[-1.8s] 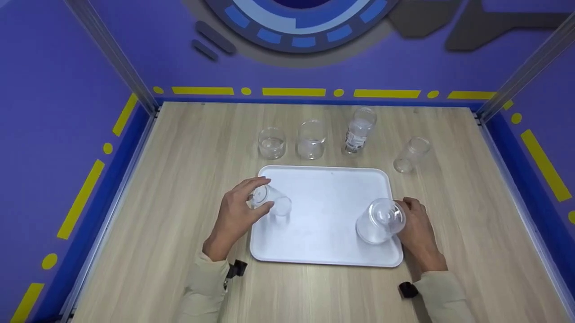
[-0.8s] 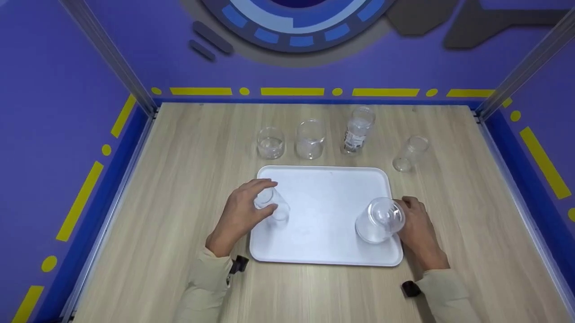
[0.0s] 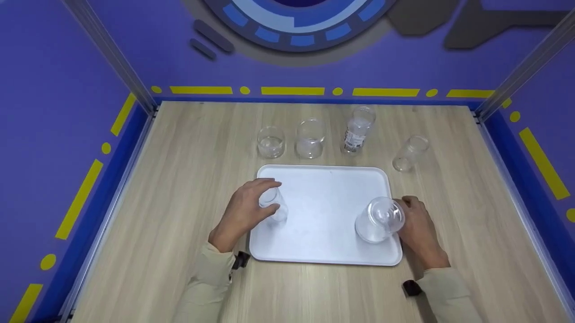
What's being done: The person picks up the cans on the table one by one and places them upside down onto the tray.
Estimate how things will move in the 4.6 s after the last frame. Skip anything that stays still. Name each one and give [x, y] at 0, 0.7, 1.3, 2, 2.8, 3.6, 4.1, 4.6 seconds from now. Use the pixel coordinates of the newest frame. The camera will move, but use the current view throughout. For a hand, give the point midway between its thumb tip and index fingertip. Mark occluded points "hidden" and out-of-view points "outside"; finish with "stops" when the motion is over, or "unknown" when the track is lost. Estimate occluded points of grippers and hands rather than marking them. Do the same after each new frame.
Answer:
left hand: [282, 198] [285, 201] [288, 202] [290, 205] [292, 194] [271, 146] [274, 137] [278, 135]

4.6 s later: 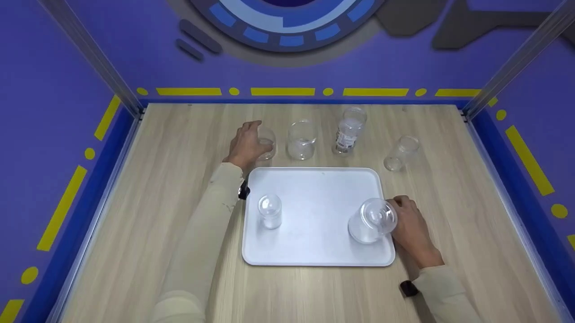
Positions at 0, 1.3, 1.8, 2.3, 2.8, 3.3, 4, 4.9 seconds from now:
short wide clear plastic can: [263, 144] [265, 144] [266, 145] [266, 144] [267, 144] [272, 145] [283, 149] [288, 157]
left hand: [269, 137] [272, 139] [271, 138] [271, 136] [267, 136] [268, 138] [276, 143] [281, 150]

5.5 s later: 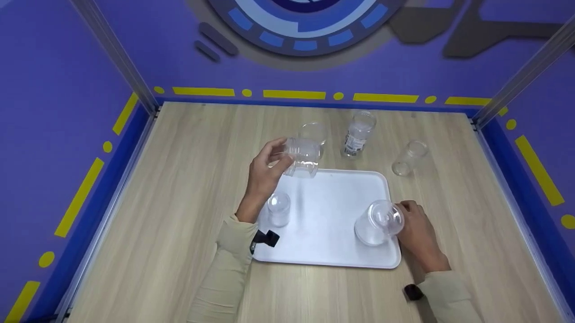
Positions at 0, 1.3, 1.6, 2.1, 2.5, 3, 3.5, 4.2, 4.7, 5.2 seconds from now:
short wide clear plastic can: [301, 157] [307, 160] [310, 162] [318, 167] [322, 169] [322, 170] [321, 169] [325, 164] stops
left hand: [293, 151] [297, 154] [299, 155] [309, 159] [312, 162] [312, 163] [309, 162] [278, 153] [268, 156] [262, 164]
right hand: [395, 215] [402, 179] [383, 175] [343, 179] [337, 173] [335, 172] [334, 170] [338, 167] stops

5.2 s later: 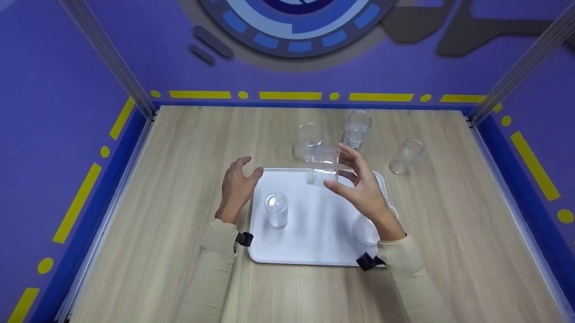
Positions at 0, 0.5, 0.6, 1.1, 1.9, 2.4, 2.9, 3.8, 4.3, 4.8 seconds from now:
left hand: [259, 166] [257, 177] [257, 178] stops

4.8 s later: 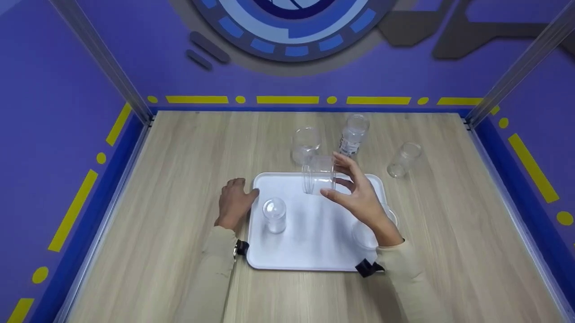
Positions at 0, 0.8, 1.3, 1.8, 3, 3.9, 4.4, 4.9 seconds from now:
short wide clear plastic can: [319, 175] [318, 175] [318, 174] [318, 175] [310, 169] [302, 169] [297, 172] [295, 176]
right hand: [331, 175] [331, 176] [331, 175] [331, 175] [323, 171] [308, 171] [301, 173] [296, 176]

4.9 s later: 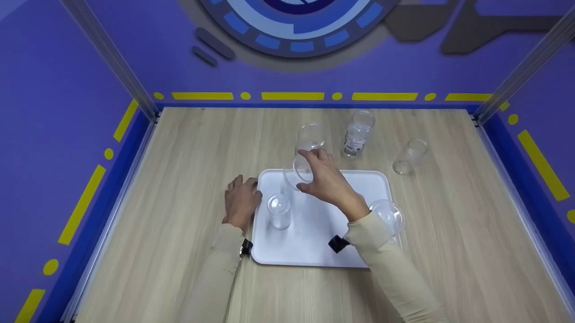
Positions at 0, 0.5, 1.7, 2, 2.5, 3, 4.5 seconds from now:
short wide clear plastic can: [299, 172] [294, 178] [290, 182] stops
right hand: [301, 173] [295, 178] [289, 186] [289, 187] [289, 189] [287, 189] [284, 183]

